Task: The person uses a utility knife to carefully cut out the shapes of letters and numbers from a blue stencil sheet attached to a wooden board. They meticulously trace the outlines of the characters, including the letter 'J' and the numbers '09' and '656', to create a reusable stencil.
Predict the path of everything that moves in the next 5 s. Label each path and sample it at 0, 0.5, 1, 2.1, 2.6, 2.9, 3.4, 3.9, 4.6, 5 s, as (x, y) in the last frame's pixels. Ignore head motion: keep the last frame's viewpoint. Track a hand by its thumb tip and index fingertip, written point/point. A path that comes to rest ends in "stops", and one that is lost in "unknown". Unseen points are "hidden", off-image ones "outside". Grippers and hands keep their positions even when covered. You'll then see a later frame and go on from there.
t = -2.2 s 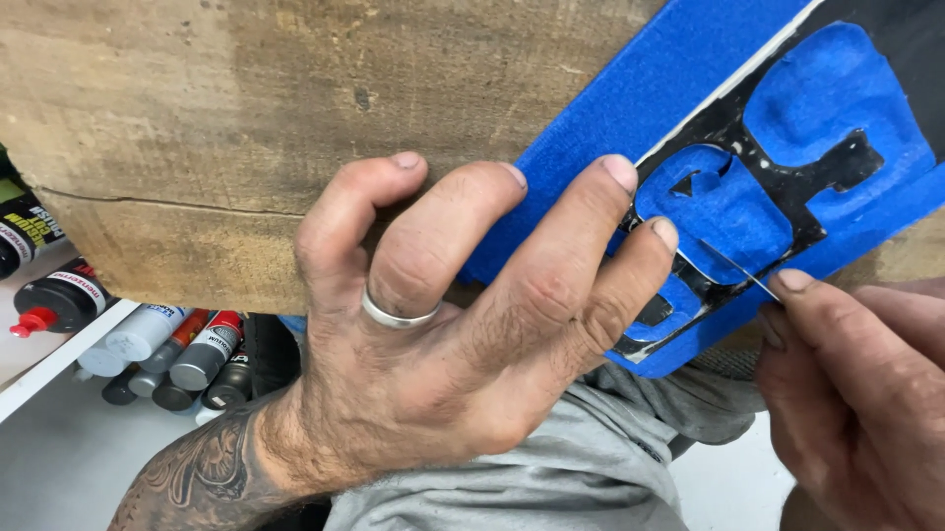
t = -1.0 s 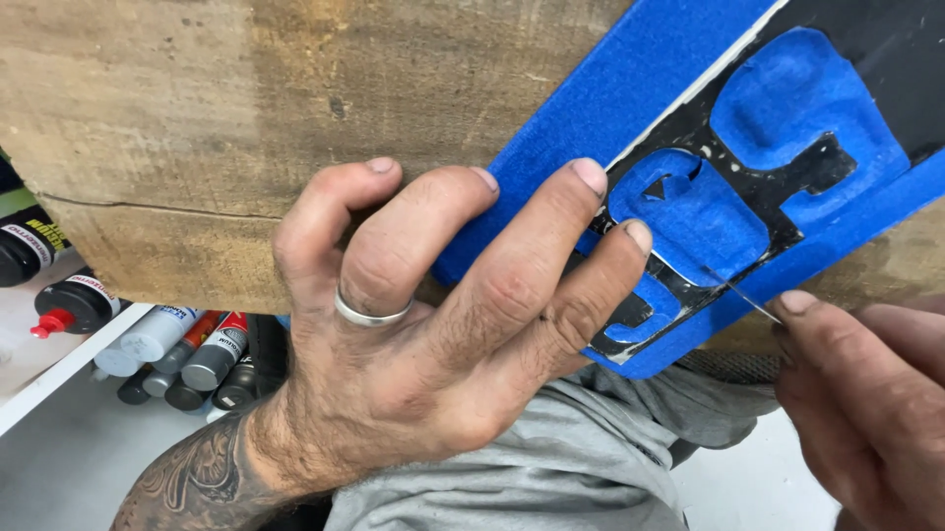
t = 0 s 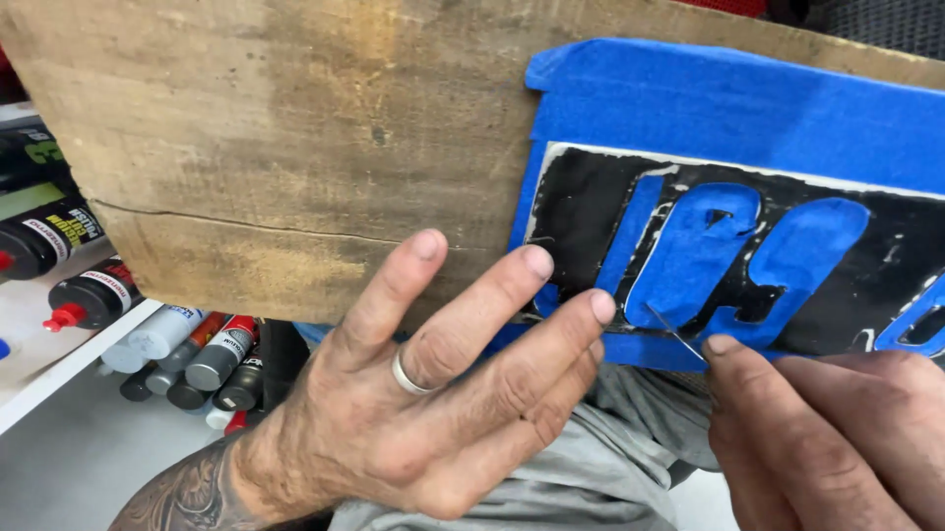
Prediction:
black license plate with blue tape: (768, 221) (744, 223) (774, 229) (777, 230) (775, 227) (765, 224) (763, 221) (770, 219) (702, 202) (693, 228)
utility knife blade: (691, 348) (693, 360) (667, 364) (685, 350) (696, 344) (696, 342) (707, 339) (722, 337) (864, 336) (875, 290)
left hand: (587, 371)/(591, 350) (620, 346)/(631, 307) (624, 346)/(643, 305) (633, 344)/(644, 306) (630, 342)/(644, 303) (627, 345)/(641, 306) (624, 341)/(636, 306) (629, 340)/(640, 304) (689, 289)/(636, 254) (656, 301)/(650, 287)
right hand: (733, 368)/(718, 336) (704, 383)/(713, 355) (665, 379)/(686, 376) (721, 356)/(712, 338) (775, 375)/(726, 332) (785, 379)/(729, 325) (797, 386)/(730, 315) (804, 376)/(751, 312) (848, 397)/(848, 368) (869, 345)/(852, 346)

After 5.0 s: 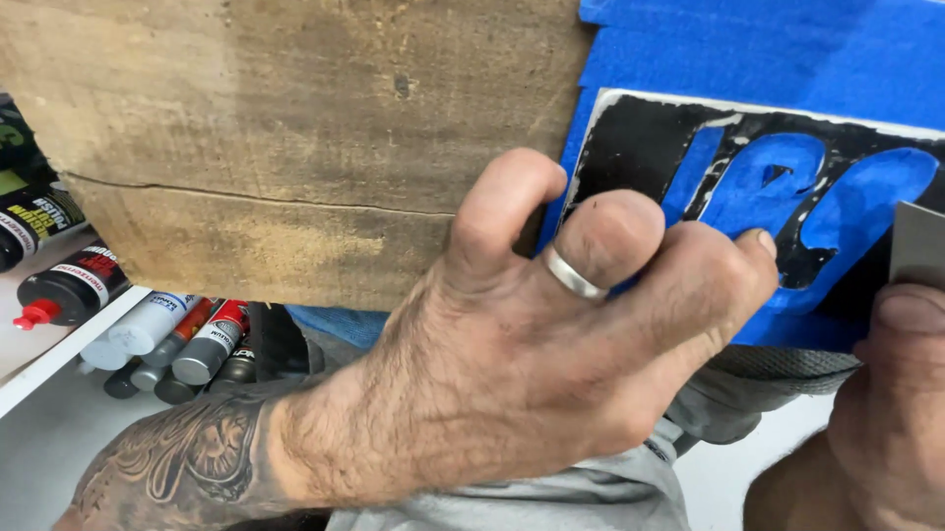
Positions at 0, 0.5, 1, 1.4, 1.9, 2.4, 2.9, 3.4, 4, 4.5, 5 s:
black license plate with blue tape: (797, 165) (810, 171) (814, 152) (847, 174) outside (883, 225) (877, 207) (884, 206) (904, 214) (926, 214) outside
utility knife blade: (920, 246) (830, 274) (876, 288) (901, 253) (888, 218) (793, 237) (795, 237) (787, 244) (784, 251) (797, 271) (813, 296)
left hand: (748, 253)/(737, 237) (738, 272)/(704, 267) (747, 245)/(770, 210) (802, 246)/(751, 285) (764, 315)/(774, 299) (755, 311)/(748, 285) (750, 303)/(739, 273) (755, 299)/(765, 263) (750, 303)/(763, 262) (737, 315)/(766, 268) (793, 410)/(779, 264)
right hand: (912, 303)/(892, 305) (841, 323)/(866, 269) (889, 343)/(899, 302) (891, 301)/(922, 251) (896, 266)/(930, 217) (830, 289)/(835, 236) (837, 282)/(830, 227) (842, 297)/(822, 234) (847, 306)/(837, 234) (823, 312)/(835, 261) (817, 316)/(863, 267)

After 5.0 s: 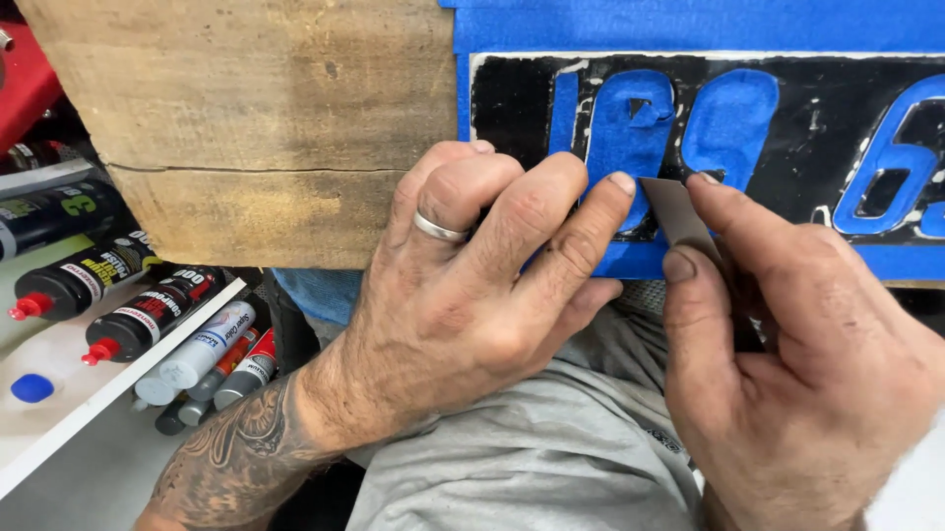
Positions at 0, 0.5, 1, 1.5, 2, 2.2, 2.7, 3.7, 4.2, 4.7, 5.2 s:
black license plate with blue tape: (738, 125) (765, 119) (736, 84) (737, 78) (736, 81) (734, 81) (738, 79) (741, 83) (742, 82) (753, 78) (750, 79)
utility knife blade: (679, 215) (682, 199) (700, 178) (700, 175) (699, 175) (699, 175) (698, 174) (691, 176) (694, 188) (700, 200) (699, 204)
left hand: (627, 280)/(613, 177) (615, 282)/(668, 83) (701, 255)/(595, 58) (695, 253)/(597, 58) (695, 255)/(598, 59) (689, 261)/(599, 62) (692, 261)/(602, 61) (697, 256)/(599, 58) (697, 256)/(597, 59) (702, 266)/(603, 52) (703, 269)/(601, 55)
right hand: (689, 232)/(706, 182) (702, 217)/(714, 182) (721, 190)/(741, 162) (722, 191)/(743, 159) (720, 191)/(742, 158) (720, 194)/(745, 163) (722, 187)/(742, 160) (714, 195)/(734, 168) (719, 203)/(730, 181) (727, 221)/(736, 184) (721, 229)/(736, 191)

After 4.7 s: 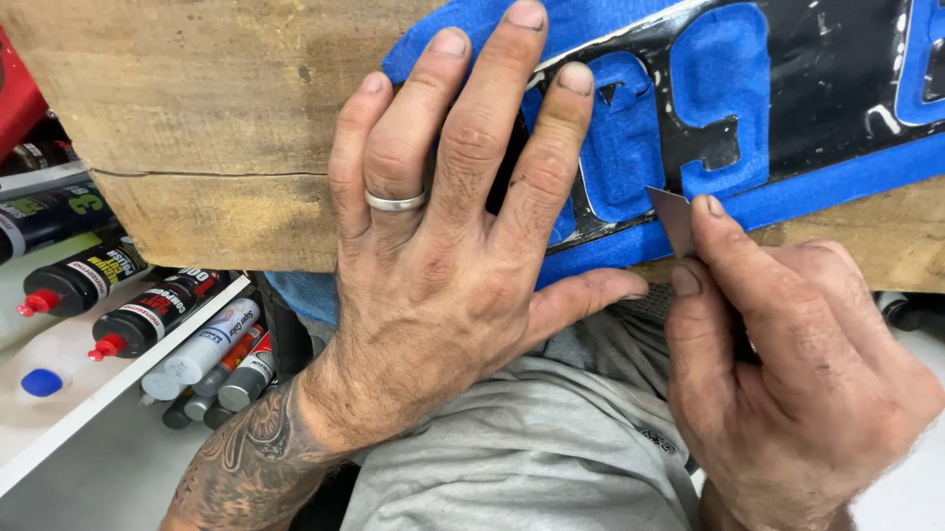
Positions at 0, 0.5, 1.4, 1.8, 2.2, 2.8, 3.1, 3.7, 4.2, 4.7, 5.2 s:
black license plate with blue tape: (716, 103) (715, 104) (716, 97) (717, 100) (716, 103) (714, 105) (710, 108) (706, 112) (715, 112) (759, 96) (766, 77)
utility knife blade: (675, 220) (675, 223) (684, 226) (685, 229) (683, 236) (676, 233) (670, 246) (671, 233) (657, 251) (804, 135) (798, 126)
left hand: (666, 294)/(569, 73) (670, 295)/(567, 75) (638, 311)/(631, 180) (628, 312)/(630, 183) (624, 307)/(624, 185) (622, 303)/(626, 187) (609, 304)/(619, 184) (629, 285)/(617, 194) (612, 295)/(608, 182) (647, 129)/(623, 198) (630, 120)/(613, 169)
right hand: (703, 241)/(710, 205) (698, 249)/(711, 212) (697, 250)/(720, 194) (705, 252)/(724, 203) (699, 258)/(721, 211) (693, 250)/(710, 206) (691, 269)/(710, 221) (690, 249)/(712, 205) (681, 266)/(700, 226) (827, 180)/(867, 120) (822, 169)/(865, 112)

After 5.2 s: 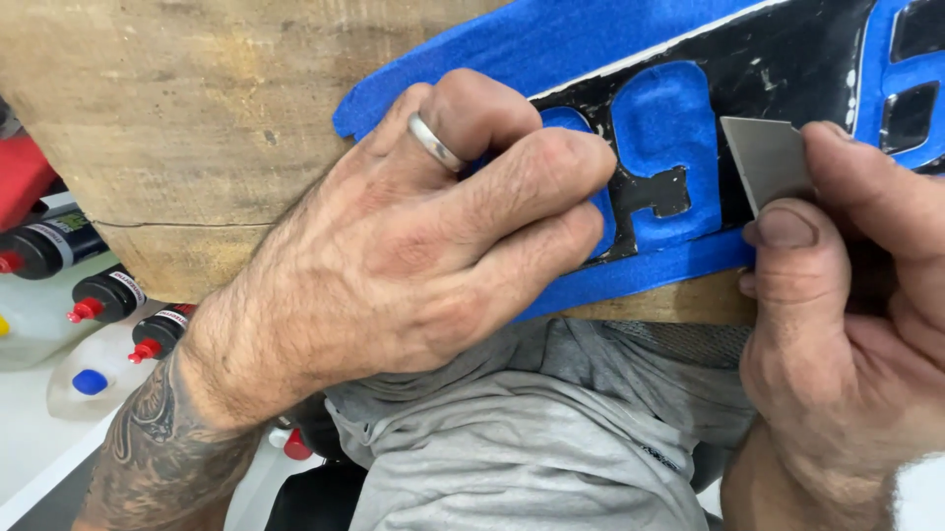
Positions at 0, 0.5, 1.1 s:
black license plate with blue tape: (687, 140) (670, 139) (648, 145)
left hand: (554, 182)/(550, 223) (557, 236)/(585, 205) (531, 126)/(525, 189)

